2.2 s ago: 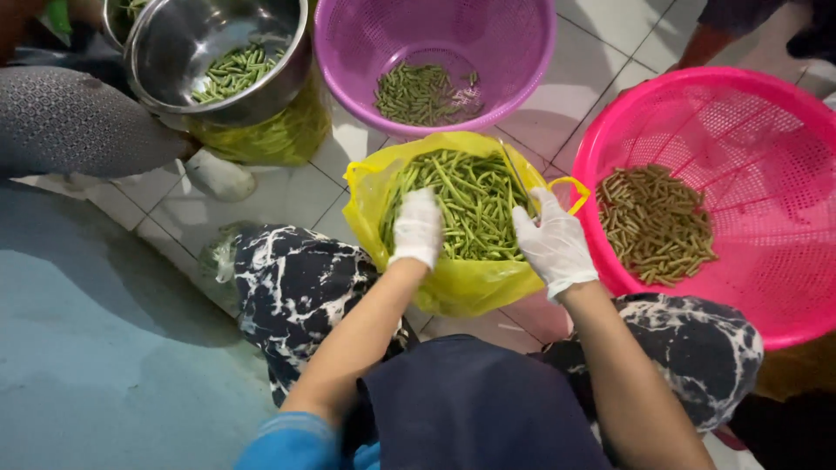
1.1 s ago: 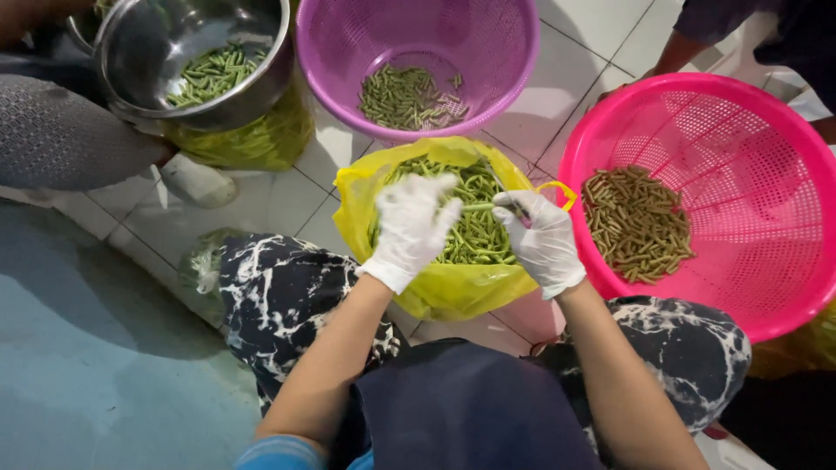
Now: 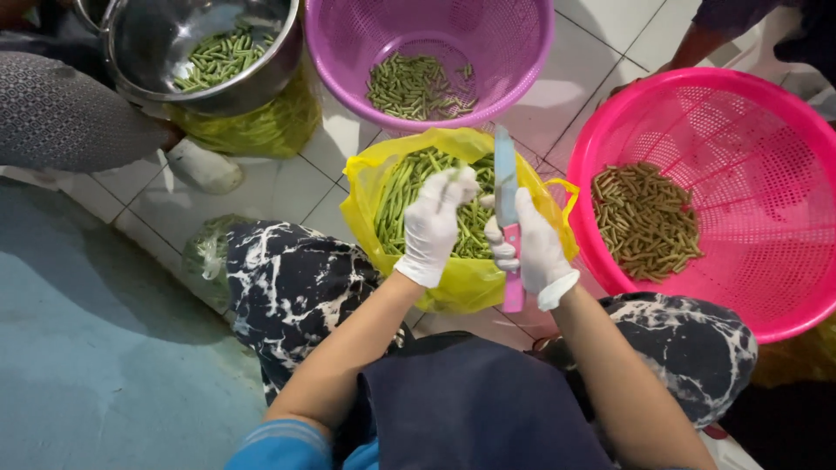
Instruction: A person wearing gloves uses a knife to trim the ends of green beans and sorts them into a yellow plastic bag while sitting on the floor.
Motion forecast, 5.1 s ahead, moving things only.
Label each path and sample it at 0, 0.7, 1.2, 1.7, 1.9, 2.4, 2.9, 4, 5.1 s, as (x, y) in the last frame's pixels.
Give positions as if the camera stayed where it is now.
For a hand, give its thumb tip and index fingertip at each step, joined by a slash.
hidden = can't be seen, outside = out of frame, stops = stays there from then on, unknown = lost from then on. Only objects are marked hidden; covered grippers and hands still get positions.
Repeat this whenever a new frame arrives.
knife with pink handle: (508, 219) (520, 198) (499, 199) (474, 210) (471, 208) (601, 174) (529, 190) (528, 209) (515, 197)
green bean: (470, 191) (465, 186) (455, 177) (465, 206) (468, 212) (473, 215) (486, 219) (485, 217) hidden
left hand: (461, 182)/(467, 171) (459, 201)/(460, 205) (443, 191)/(444, 190) (463, 206)/(466, 208) (465, 207)/(468, 209) (471, 216)/(472, 224) (478, 225)/(481, 231) (477, 221)/(478, 224) (436, 215)/(439, 204)
right hand: (521, 187)/(488, 194) (517, 177)/(501, 193) (490, 209)/(497, 210) (478, 208)/(465, 188) (471, 224)/(476, 186) (566, 171)/(575, 170) (501, 207)/(510, 209) (507, 193)/(493, 202) (497, 212)/(505, 188)

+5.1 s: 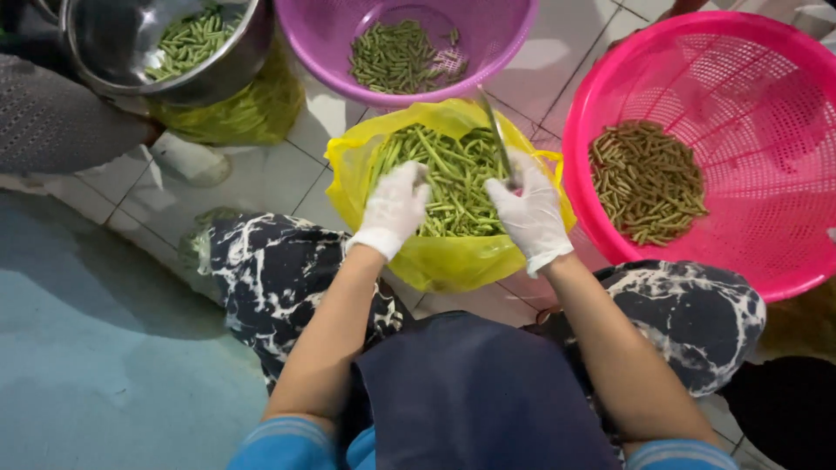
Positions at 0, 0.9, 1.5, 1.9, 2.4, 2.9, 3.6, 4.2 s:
knife with pink handle: (504, 163) (514, 163) (523, 160) (497, 158) (458, 180) (484, 170) (476, 210) (469, 185)
green bean: hidden hidden (461, 181) (465, 185) (457, 181) (461, 180) (432, 148) (452, 177)
left hand: (425, 189)/(427, 177) (425, 156)/(414, 153) (435, 170)/(444, 150) (470, 201)/(464, 184) (451, 188)/(460, 188) (454, 191)/(463, 188) (433, 150)/(443, 157) (448, 188)/(447, 171)
right hand: (487, 181)/(493, 154) (490, 177)/(493, 172) (486, 176)/(485, 164) (473, 173)/(471, 164) (474, 185)/(455, 151) (466, 194)/(467, 171) (453, 219)/(453, 213) (472, 184)/(455, 144)

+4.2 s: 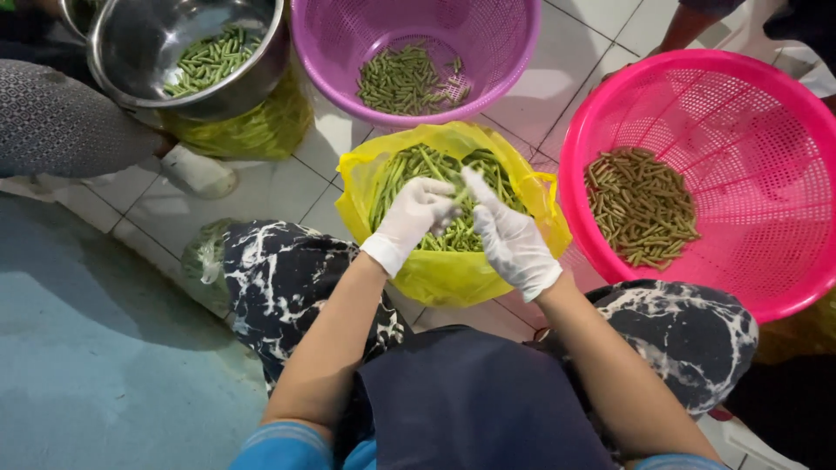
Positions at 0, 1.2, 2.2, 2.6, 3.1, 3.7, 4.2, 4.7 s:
knife with pink handle: (475, 202) (609, 143) (528, 175) (476, 181) (490, 200) (512, 180) (498, 189) (513, 192)
green bean: hidden hidden hidden (459, 195) (469, 200) (477, 189) (483, 195) (472, 197)
left hand: (453, 207)/(452, 190) (428, 216)/(415, 205) (435, 210)/(428, 205) (447, 202)/(453, 214) (461, 203)/(464, 195) (470, 192)/(474, 185) (474, 197)/(476, 193) (476, 199)/(478, 165)
right hand: (479, 201)/(463, 165) (590, 161)/(602, 152) (525, 184)/(518, 192) (481, 192)/(474, 167) (502, 183)/(477, 196) (489, 182)/(483, 176) (498, 185)/(489, 184) (488, 188)/(485, 198)

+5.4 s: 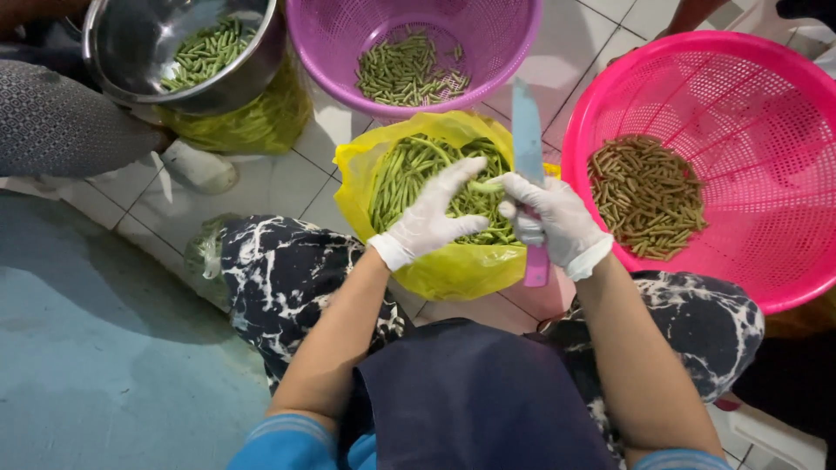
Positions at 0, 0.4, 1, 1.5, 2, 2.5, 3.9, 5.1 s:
knife with pink handle: (530, 183) (625, 131) (653, 133) (547, 159) (515, 185) (492, 165) (462, 175) (560, 169)
green bean: (487, 185) (571, 152) hidden hidden hidden hidden hidden hidden
green bean: hidden hidden hidden hidden (493, 186) (483, 185) (473, 179) (460, 186)
left hand: (493, 229)/(486, 162) (420, 209)/(424, 198) (444, 175)/(453, 147) (459, 172)/(462, 171) (484, 200)/(481, 191) (475, 190)/(473, 188) (458, 190)/(462, 197) (457, 189)/(453, 187)
right hand: (499, 173)/(502, 192) (587, 149)/(584, 153) (630, 146)/(627, 139) (516, 169)/(524, 167) (496, 189)/(511, 150) (498, 177)/(499, 169) (474, 189)/(461, 152) (527, 170)/(545, 133)

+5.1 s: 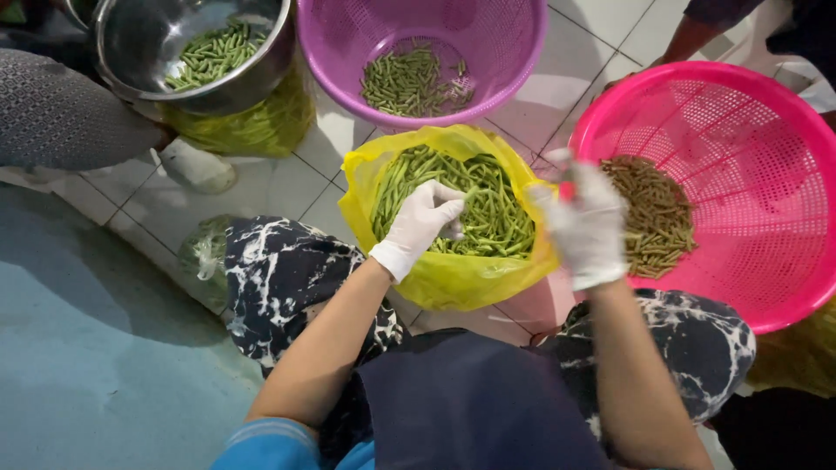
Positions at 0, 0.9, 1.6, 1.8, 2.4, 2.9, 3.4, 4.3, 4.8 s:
knife with pink handle: (566, 185) (482, 189) (462, 203) (461, 206) (495, 192) (692, 151) (584, 164) (495, 175) (499, 211)
green bean: (465, 197) (430, 163) (457, 202) (456, 200) (478, 206) hidden hidden hidden hidden
green bean: hidden hidden hidden hidden hidden hidden hidden (481, 188) (461, 169)
left hand: (463, 200)/(458, 198) (420, 178)/(424, 160) (456, 202)/(460, 212) (458, 205)/(460, 217) (470, 206)/(470, 220) (405, 203)/(407, 206) (467, 190)/(457, 186) (479, 201)/(475, 189) (421, 152)/(445, 156)
right hand: (534, 185)/(553, 150) (484, 210)/(485, 199) (471, 211)/(458, 173) (470, 209)/(455, 200) (473, 222)/(475, 204) (662, 145)/(691, 130) (560, 170)/(558, 158) (507, 186)/(491, 166) (511, 179)/(473, 202)

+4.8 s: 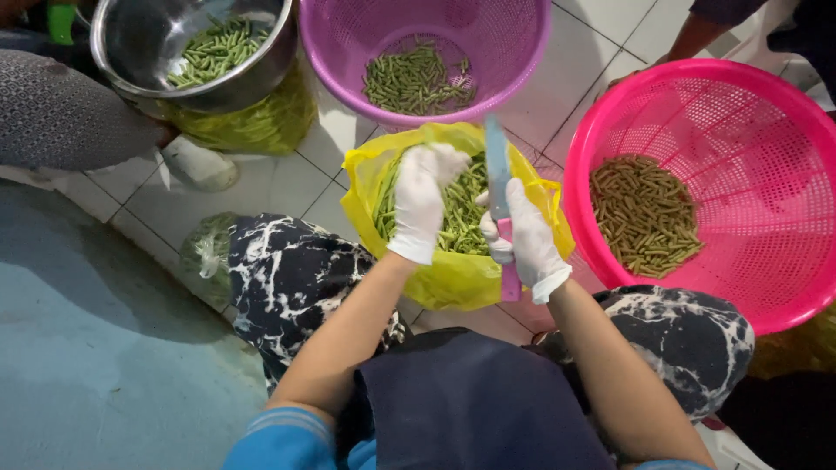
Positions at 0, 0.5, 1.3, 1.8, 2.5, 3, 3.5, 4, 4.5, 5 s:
knife with pink handle: (502, 209) (527, 180) (575, 172) (672, 142) (518, 187) (547, 169) (502, 185) (491, 211) (527, 177) (500, 182)
green bean: (464, 167) (487, 196) (481, 200) hidden hidden hidden hidden hidden hidden hidden
green bean: hidden hidden hidden hidden (473, 197) (481, 189) (484, 186) (443, 167) (488, 196) (461, 166)
left hand: (425, 149)/(448, 154) (474, 205)/(479, 211) (474, 197)/(477, 197) (378, 202)/(386, 209) (477, 209)/(467, 201) (460, 184)/(448, 157) (475, 196)/(480, 184) (426, 147)/(440, 143) (481, 204)/(481, 205) (444, 181)/(449, 185)
right hand: (514, 177)/(476, 200) (498, 178)/(499, 178) (595, 149)/(545, 168) (660, 150)/(652, 139) (489, 186)/(496, 173) (513, 175)/(513, 169) (504, 192)/(494, 156) (497, 183)/(472, 196) (498, 171)/(497, 181) (489, 195)/(485, 154)

